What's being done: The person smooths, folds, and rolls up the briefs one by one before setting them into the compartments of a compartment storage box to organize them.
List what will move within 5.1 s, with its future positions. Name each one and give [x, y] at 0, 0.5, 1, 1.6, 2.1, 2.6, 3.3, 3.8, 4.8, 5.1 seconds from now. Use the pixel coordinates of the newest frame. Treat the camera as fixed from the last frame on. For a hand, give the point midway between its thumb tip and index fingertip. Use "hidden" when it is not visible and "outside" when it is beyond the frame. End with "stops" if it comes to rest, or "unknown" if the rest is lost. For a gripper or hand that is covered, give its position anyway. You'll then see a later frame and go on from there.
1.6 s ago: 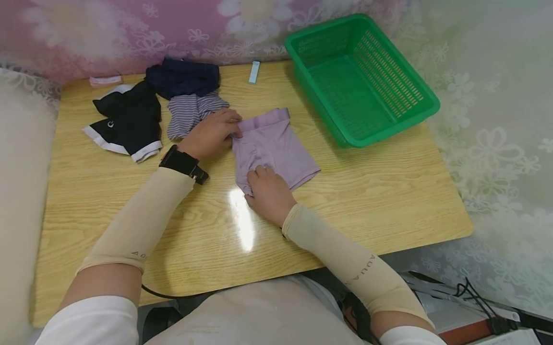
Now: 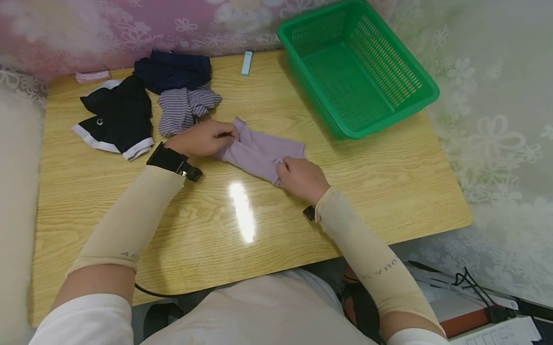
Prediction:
lilac boxer briefs: [261, 152] [259, 153] [261, 153] [257, 155] [251, 169] [250, 164] [255, 162] [257, 168] [255, 163] [248, 164]
left hand: [238, 141] [237, 146] [243, 160] [234, 157] [235, 158] [232, 148] [240, 167] [243, 159] [247, 160] [240, 165]
right hand: [286, 171] [286, 163] [278, 173] [280, 173] [283, 176] [281, 163] [276, 173] [284, 170] [274, 160] [261, 167]

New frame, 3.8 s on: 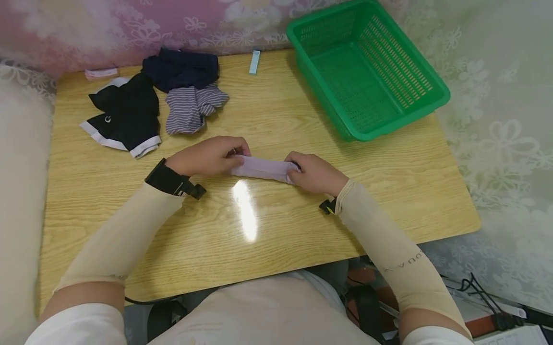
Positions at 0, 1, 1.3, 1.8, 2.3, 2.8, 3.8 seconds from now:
lilac boxer briefs: [264, 169] [262, 163] [254, 164] [252, 166] [258, 158] [275, 137] [303, 100]
left hand: [250, 159] [254, 160] [247, 165] [246, 169] [249, 160] [262, 139] [292, 104]
right hand: [290, 171] [281, 161] [267, 168] [268, 171] [274, 168] [289, 147] [320, 110]

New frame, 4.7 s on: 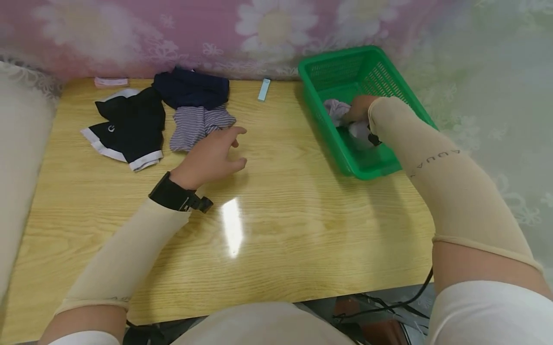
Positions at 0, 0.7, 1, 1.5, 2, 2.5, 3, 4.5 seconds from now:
lilac boxer briefs: [347, 118] [348, 133] [347, 133] [347, 145] stops
grey striped boxer briefs: [199, 125] [199, 125] [199, 125] [199, 125] [199, 125] [199, 125] [199, 125] [212, 153]
left hand: [250, 146] [240, 151] [232, 148] [219, 144] [195, 137] [196, 140] [206, 144] [209, 149]
right hand: [348, 120] [348, 144] [351, 145] [340, 109] [280, 137] [267, 150] [270, 147] [257, 162]

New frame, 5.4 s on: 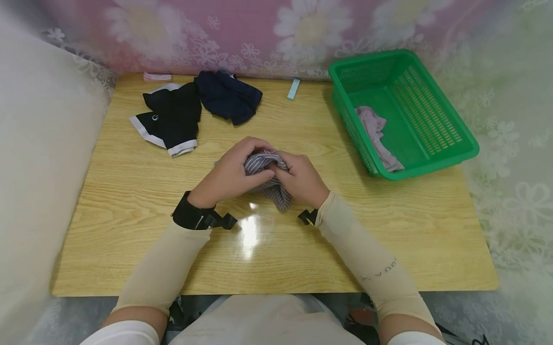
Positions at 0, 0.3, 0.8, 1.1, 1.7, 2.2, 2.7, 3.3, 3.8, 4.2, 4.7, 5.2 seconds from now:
grey striped boxer briefs: [266, 174] [273, 172] [281, 170] [277, 164] [279, 162] [268, 158] [264, 161] [262, 153] [266, 149] [267, 154] [277, 159] [282, 159]
left hand: [277, 161] [265, 170] [249, 166] [242, 153] [239, 152] [231, 131] [251, 169] [285, 185] [270, 176] [243, 154] [247, 165] [275, 185]
right hand: [271, 162] [282, 152] [299, 146] [318, 143] [331, 134] [317, 108] [305, 166] [312, 166] [316, 169] [322, 151] [328, 145] [323, 154]

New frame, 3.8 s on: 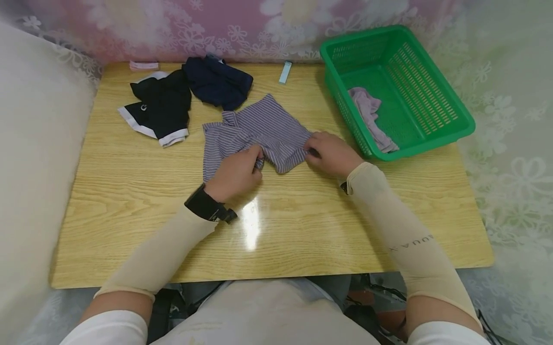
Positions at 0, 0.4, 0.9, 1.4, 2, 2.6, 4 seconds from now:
grey striped boxer briefs: [257, 136] [257, 141] [268, 146] [274, 146] [280, 149] [266, 143] [262, 165]
left hand: [263, 164] [233, 142] [238, 154] [268, 173] [257, 163] [216, 121] [213, 124]
right hand: [309, 155] [315, 136] [320, 130] [316, 139] [326, 139] [333, 122] [323, 117]

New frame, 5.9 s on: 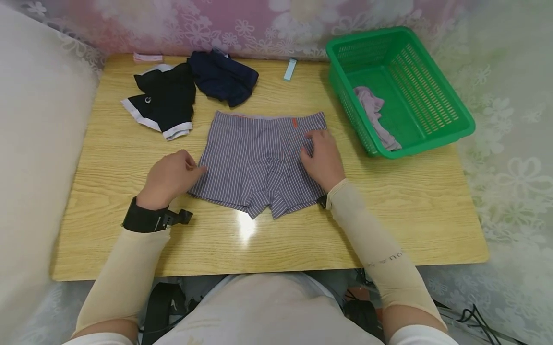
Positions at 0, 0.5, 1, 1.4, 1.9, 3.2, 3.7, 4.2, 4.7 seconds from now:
left hand: [204, 169] [198, 186] [197, 183] [224, 150] [233, 152] [216, 120] [221, 117] stops
right hand: [309, 143] [343, 171] [342, 173] [315, 156] [297, 154] [227, 188] [199, 196] stops

